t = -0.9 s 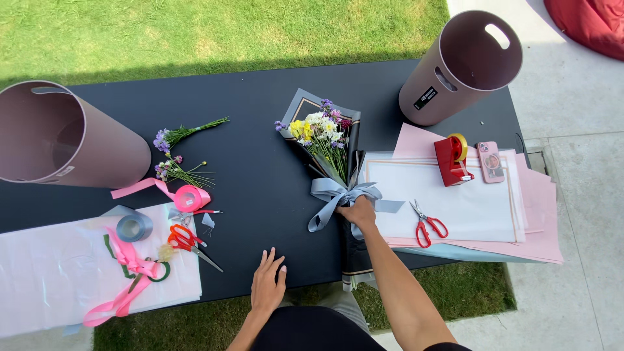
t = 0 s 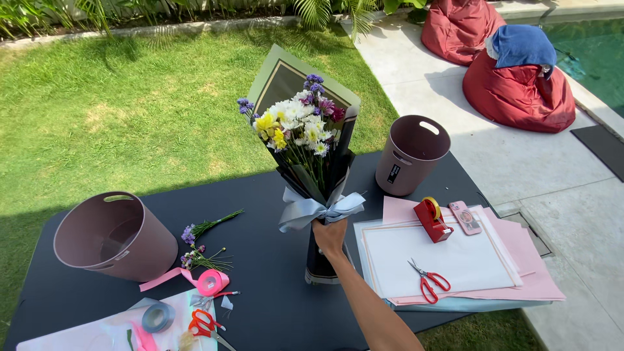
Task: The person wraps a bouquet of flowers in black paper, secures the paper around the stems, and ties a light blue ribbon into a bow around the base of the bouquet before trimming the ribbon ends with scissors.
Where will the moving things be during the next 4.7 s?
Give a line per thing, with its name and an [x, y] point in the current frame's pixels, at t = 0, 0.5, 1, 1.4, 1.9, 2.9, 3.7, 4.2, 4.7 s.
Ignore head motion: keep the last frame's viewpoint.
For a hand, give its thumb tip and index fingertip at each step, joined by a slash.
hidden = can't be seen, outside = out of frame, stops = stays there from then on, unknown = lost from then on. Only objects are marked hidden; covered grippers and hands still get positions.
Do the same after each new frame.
flower bouquet wrapped in black paper: [314, 171] [301, 95] [299, 178] [301, 256] [301, 263] stops
light blue ribbon bow: [324, 212] [308, 140] [306, 206] [309, 276] [311, 286] [308, 284] [307, 278] [308, 281] [309, 286]
right hand: [315, 206]/[321, 210] [296, 133]/[301, 152] [297, 205]/[304, 221] [300, 285]/[310, 287] [330, 281]/[337, 285] [367, 293]/[367, 302] [372, 294]/[377, 296] [373, 305]/[380, 302] [327, 275]/[330, 275]

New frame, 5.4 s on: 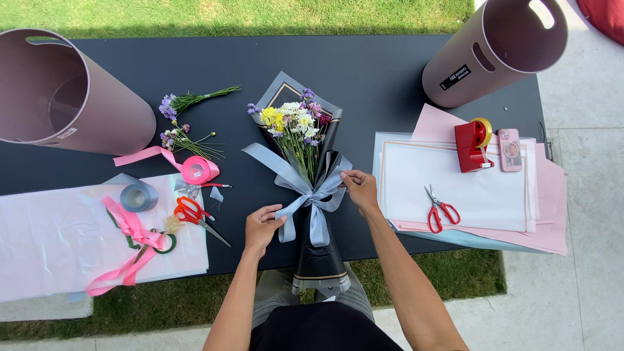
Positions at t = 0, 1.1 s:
left hand: [286, 219]/[281, 207] [302, 214]/[303, 209]
right hand: [341, 175]/[340, 172] [324, 186]/[319, 184]

